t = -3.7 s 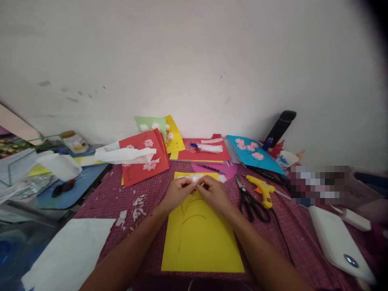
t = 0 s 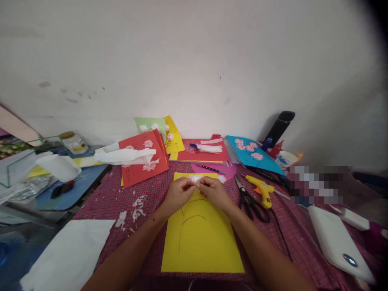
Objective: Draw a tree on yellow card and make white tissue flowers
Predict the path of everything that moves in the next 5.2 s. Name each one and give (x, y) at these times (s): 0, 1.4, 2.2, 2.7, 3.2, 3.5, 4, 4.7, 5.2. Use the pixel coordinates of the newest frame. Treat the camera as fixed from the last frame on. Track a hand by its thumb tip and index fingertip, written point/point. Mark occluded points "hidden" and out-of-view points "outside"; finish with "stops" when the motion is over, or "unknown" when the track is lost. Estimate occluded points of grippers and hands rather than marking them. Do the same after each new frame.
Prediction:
right hand: (198, 185)/(199, 189) (198, 185)/(201, 191) (197, 186)/(197, 186) (198, 185)/(197, 187) (199, 185)/(198, 188) (198, 187)/(197, 187) (198, 186)/(197, 188) (198, 185)/(202, 190) (205, 180)/(206, 184)

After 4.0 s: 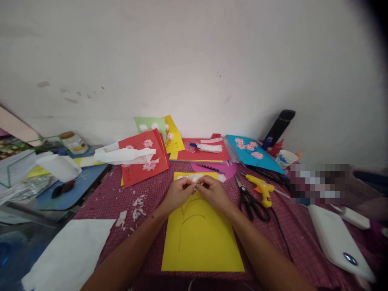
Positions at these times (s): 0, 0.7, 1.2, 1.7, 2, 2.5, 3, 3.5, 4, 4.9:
right hand: (198, 185)/(197, 188) (198, 184)/(203, 189) (205, 180)/(206, 184) (205, 177)/(205, 182) (201, 183)/(202, 187) (201, 184)/(200, 186) (200, 182)/(201, 189) (199, 181)/(203, 188) (199, 181)/(199, 188) (201, 187)/(199, 191)

